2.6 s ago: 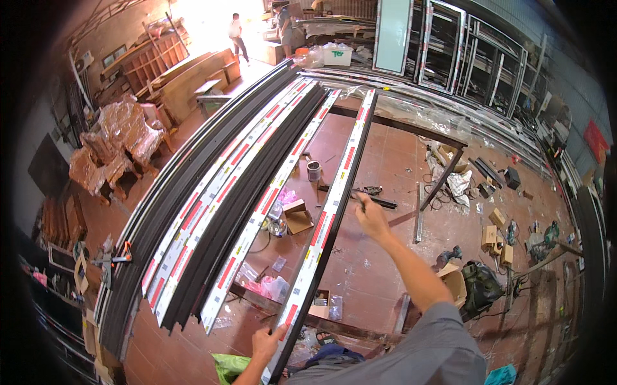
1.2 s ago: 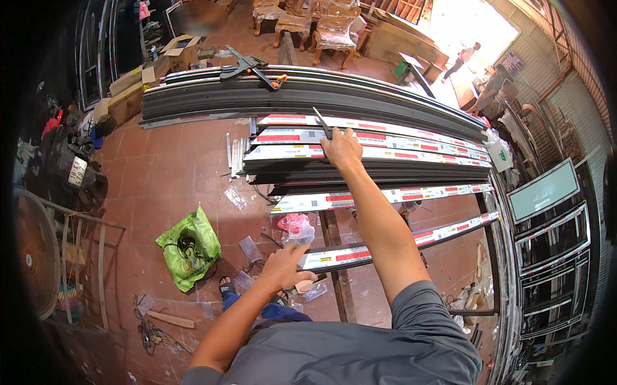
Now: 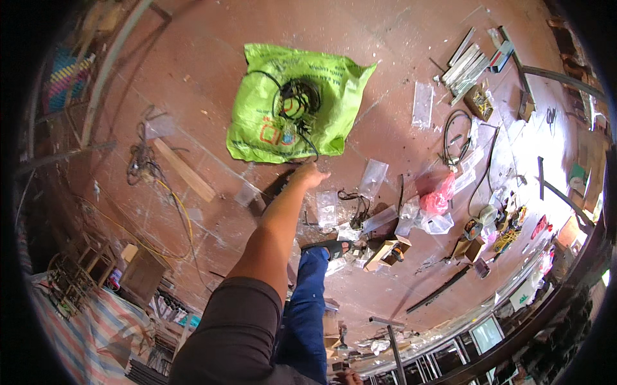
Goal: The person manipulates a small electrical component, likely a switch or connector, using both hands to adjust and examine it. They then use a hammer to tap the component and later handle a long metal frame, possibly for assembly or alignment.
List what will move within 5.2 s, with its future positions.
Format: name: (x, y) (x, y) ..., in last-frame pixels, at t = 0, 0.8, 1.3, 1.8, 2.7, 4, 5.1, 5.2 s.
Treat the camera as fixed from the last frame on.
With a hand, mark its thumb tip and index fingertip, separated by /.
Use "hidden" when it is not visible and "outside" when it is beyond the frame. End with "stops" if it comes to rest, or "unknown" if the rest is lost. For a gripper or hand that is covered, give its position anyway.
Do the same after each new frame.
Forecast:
green-handled scissors: hidden hidden (539, 381) (539, 381) (539, 381) (550, 346) outside outside
black rubber seal strip: (310, 146) (288, 303) outside outside outside outside outside outside
left hand: (332, 176)/(315, 163) (325, 373)/(317, 362) (179, 274)/(170, 262) outside (265, 359)/(252, 348) outside outside outside
right hand: (347, 370)/(341, 370) (361, 342)/(333, 329) unknown

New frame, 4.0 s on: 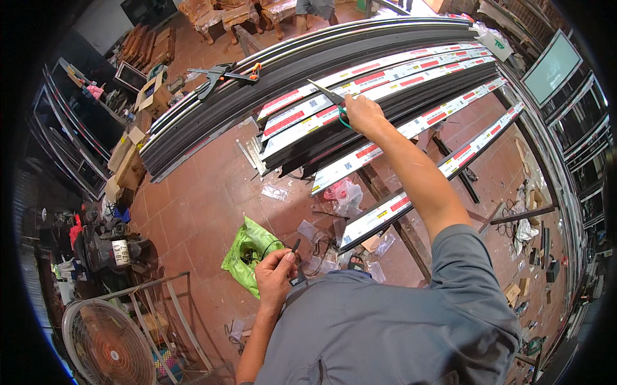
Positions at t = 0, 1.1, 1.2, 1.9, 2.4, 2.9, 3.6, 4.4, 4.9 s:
green-handled scissors: (339, 102) (385, 254) (386, 252) (381, 255) (379, 256) stops
black rubber seal strip: (293, 250) (361, 221) (362, 219) (348, 226) stops
left hand: (290, 253)/(294, 252) (363, 219)/(362, 221) (364, 219)/(363, 221) (358, 228)/(356, 228) (351, 229)/(349, 229) stops
right hand: (354, 111)/(354, 104) (391, 264)/(364, 255) (394, 262)/(365, 253) (382, 272)/(366, 253) (373, 273)/(366, 250) (376, 272)/(367, 246) (378, 272)/(366, 253) (379, 274)/(367, 255) (375, 271)/(370, 262)

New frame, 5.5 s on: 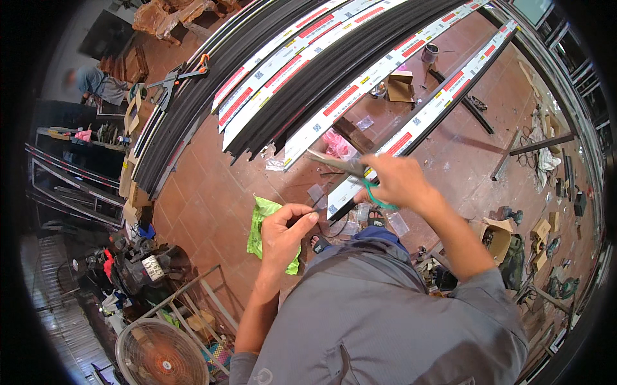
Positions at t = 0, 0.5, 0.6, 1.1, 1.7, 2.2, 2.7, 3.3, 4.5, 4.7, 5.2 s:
green-handled scissors: (359, 175) (330, 104) (328, 104) (335, 98) stops
black rubber seal strip: (314, 212) (308, 237) (311, 239) (328, 231) (328, 230) (330, 227) (332, 226) (329, 231) (331, 230) stops
long black aluminium profile with white and red film: (433, 112) (433, 112) (433, 112) (433, 112) (417, 124) (416, 123) (414, 124) stops
left hand: (315, 215)/(314, 213) (308, 240)/(309, 237) (312, 242)/(312, 238) (324, 237)/(324, 234) (326, 233)/(324, 230) (327, 231)/(326, 231) (330, 228)/(328, 230) (324, 234)/(326, 235) (327, 233)/(328, 235) (328, 230)/(327, 233) (329, 229)/(327, 230)
right hand: (358, 197)/(364, 164) (349, 97)/(333, 90) (348, 96)/(336, 87) (378, 213)/(382, 217) (344, 216)/(343, 224) (345, 217)/(344, 223) (346, 217)/(345, 222) (345, 216)/(345, 224) (346, 217)/(347, 225) (346, 219)/(349, 223) (343, 227)/(341, 224)

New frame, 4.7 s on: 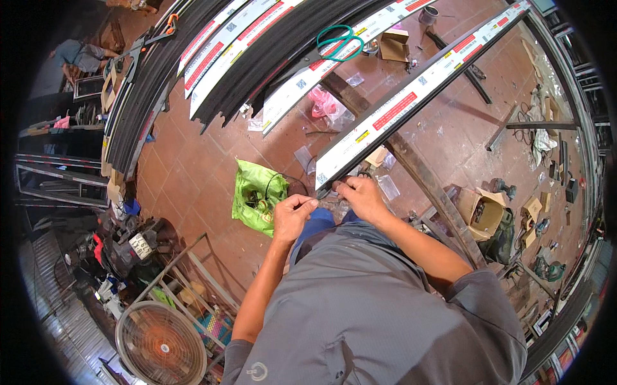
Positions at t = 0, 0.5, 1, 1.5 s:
black rubber seal strip: (319, 197) (317, 196) (321, 196) (331, 192)
left hand: (315, 201)/(315, 203) (316, 200)/(314, 200) (325, 168)/(329, 182) (325, 170)/(326, 187)
right hand: (335, 188)/(339, 193) (332, 199)/(330, 195) (332, 198)/(334, 195) (352, 180)/(352, 177)

